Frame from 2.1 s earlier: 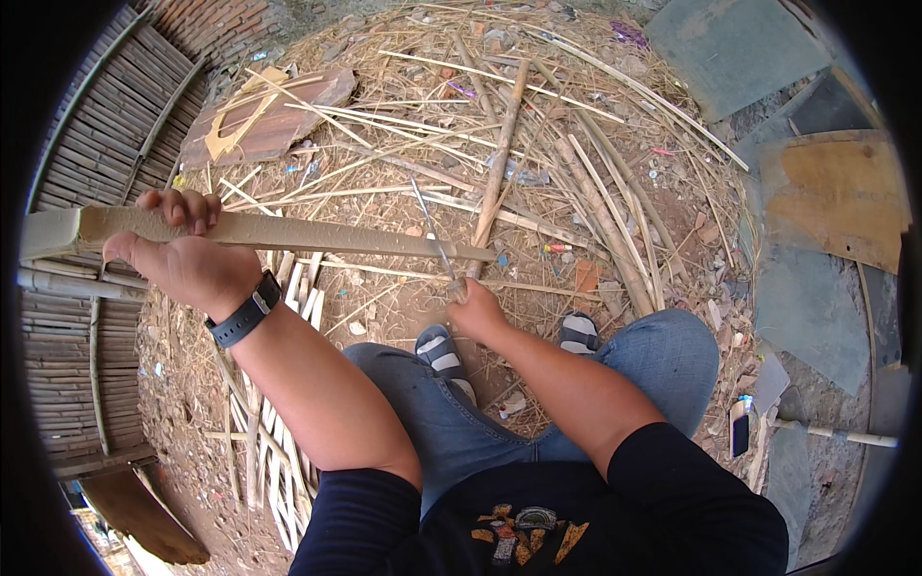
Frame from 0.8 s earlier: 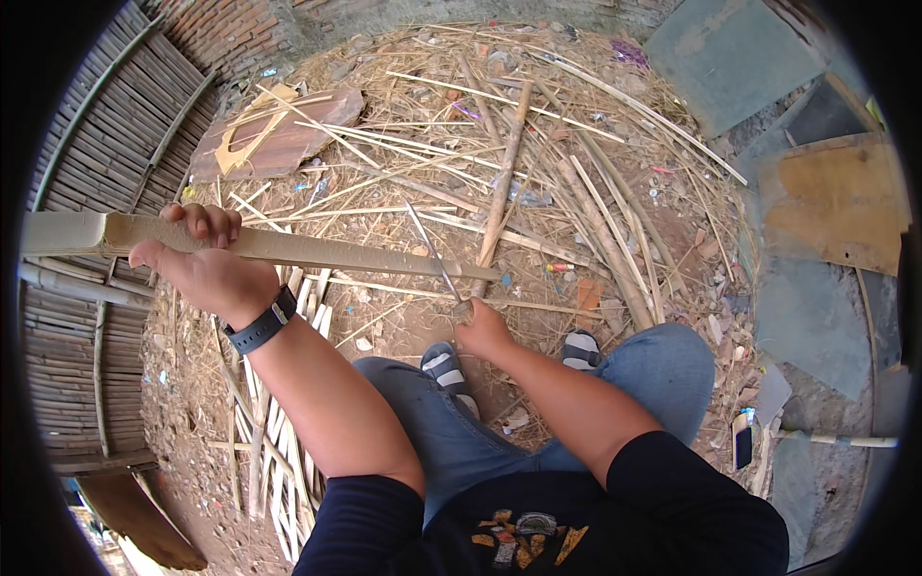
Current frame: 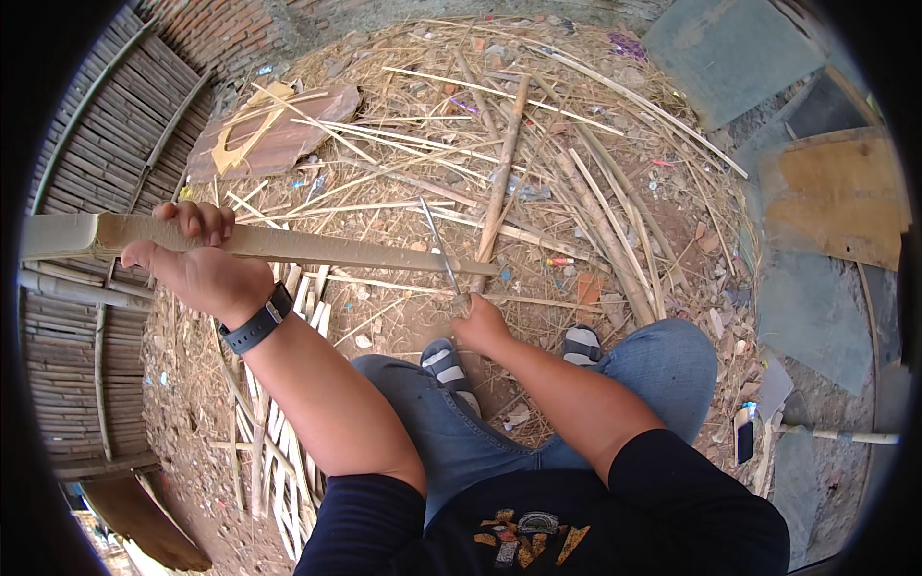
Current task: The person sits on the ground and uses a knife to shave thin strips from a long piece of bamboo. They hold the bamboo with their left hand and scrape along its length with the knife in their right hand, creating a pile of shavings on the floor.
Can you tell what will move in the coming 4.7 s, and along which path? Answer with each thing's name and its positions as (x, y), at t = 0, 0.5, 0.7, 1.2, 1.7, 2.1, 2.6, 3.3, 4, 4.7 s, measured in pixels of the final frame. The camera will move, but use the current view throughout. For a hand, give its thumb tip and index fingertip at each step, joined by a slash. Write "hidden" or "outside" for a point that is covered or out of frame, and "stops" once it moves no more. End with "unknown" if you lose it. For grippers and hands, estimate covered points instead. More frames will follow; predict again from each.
long metal knife: (442, 255) (440, 251) (440, 251) (440, 252) (440, 253) (441, 254) (446, 254) (406, 242) (455, 266) (448, 257)
right hand: (457, 320)/(468, 302) (457, 320)/(468, 302) (457, 320)/(469, 301) (458, 319)/(468, 303) (458, 319)/(468, 302) (459, 319)/(469, 304) (461, 314)/(470, 292) (438, 317)/(445, 291) (466, 323)/(474, 306) (458, 319)/(470, 300)

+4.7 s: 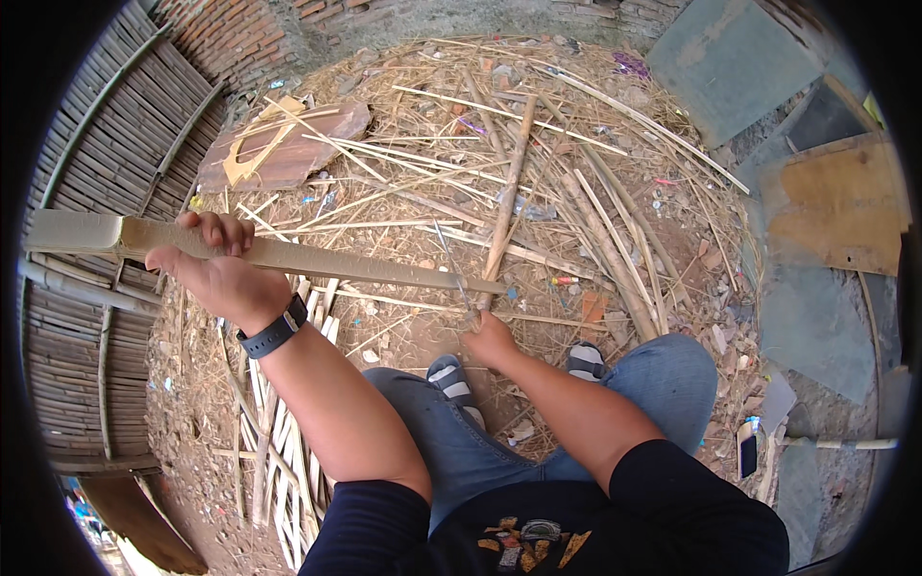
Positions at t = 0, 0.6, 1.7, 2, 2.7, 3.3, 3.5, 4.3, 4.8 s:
long metal knife: (457, 275) (456, 275) (458, 274) (459, 274) (459, 275) (451, 276) (436, 270) (448, 274) (436, 268)

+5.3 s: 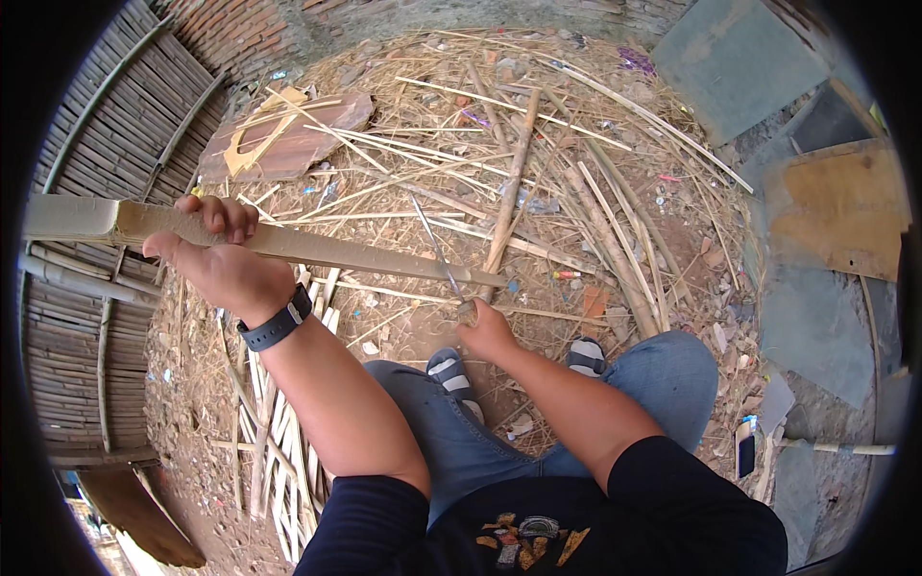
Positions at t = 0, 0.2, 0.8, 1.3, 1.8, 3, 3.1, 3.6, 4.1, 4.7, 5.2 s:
long metal knife: (441, 258) (457, 264) (422, 256) (439, 255) (449, 261) (450, 262) (450, 262) (451, 261) (427, 258) (445, 261) (447, 262)
left hand: (141, 251)/(199, 201) (142, 254)/(198, 204) (144, 247)/(200, 201) (143, 247)/(200, 200) (143, 250)/(198, 204) (143, 251)/(195, 205) (143, 251)/(196, 204) (142, 251)/(196, 203) (141, 251)/(195, 206) (159, 216)/(196, 205) (172, 195)/(204, 215)

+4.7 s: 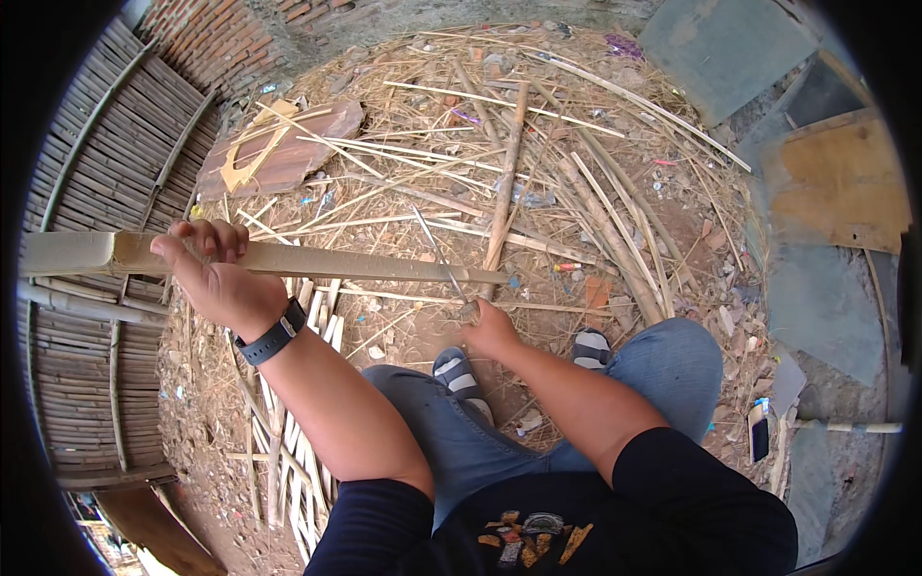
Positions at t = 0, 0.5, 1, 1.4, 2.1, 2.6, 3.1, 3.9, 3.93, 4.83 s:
long metal knife: (442, 262) (444, 263) (446, 263) (445, 261) (445, 262) (431, 263) (426, 259) (401, 254) (400, 252) (435, 258)
left hand: (154, 242)/(188, 229) (164, 222)/(197, 238) (168, 224)/(187, 224) (165, 227)/(191, 230) (164, 228)/(188, 231) (160, 239)/(187, 233) stops
right hand: (463, 327)/(473, 304) (461, 327)/(471, 302) (464, 326)/(475, 303) (464, 325)/(474, 305) (465, 326)/(473, 308) (454, 326)/(462, 303) (455, 326)/(465, 303) (434, 327)/(441, 299) (436, 326)/(443, 298) (459, 321)/(468, 295)

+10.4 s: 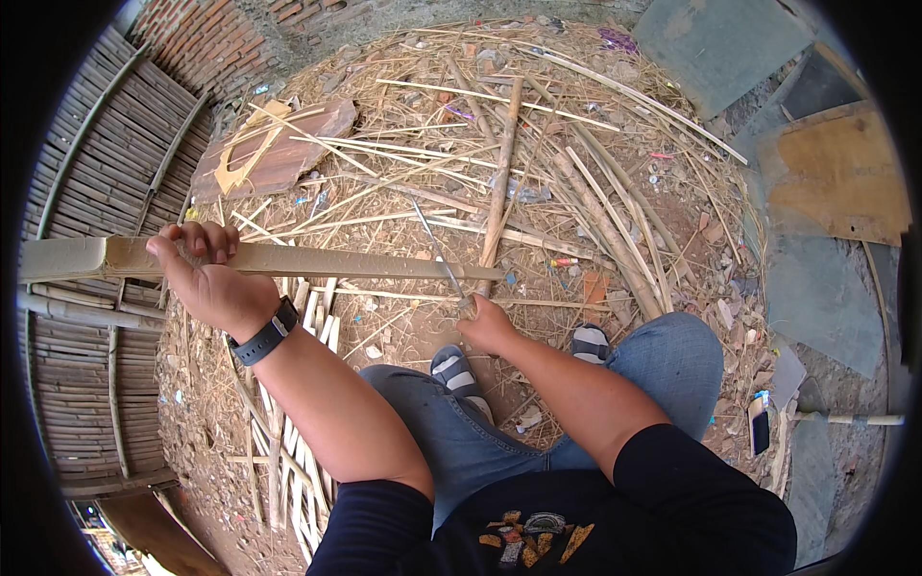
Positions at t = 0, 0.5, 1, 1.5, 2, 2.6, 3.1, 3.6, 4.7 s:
long metal knife: (442, 258) (444, 259) (427, 256) (436, 252) (424, 252) (437, 254) (437, 253) (439, 255) (418, 255)
left hand: (150, 244)/(181, 231) (152, 241)/(179, 229) (159, 230)/(184, 229) (161, 222)/(188, 219) (161, 231)/(191, 224) stops

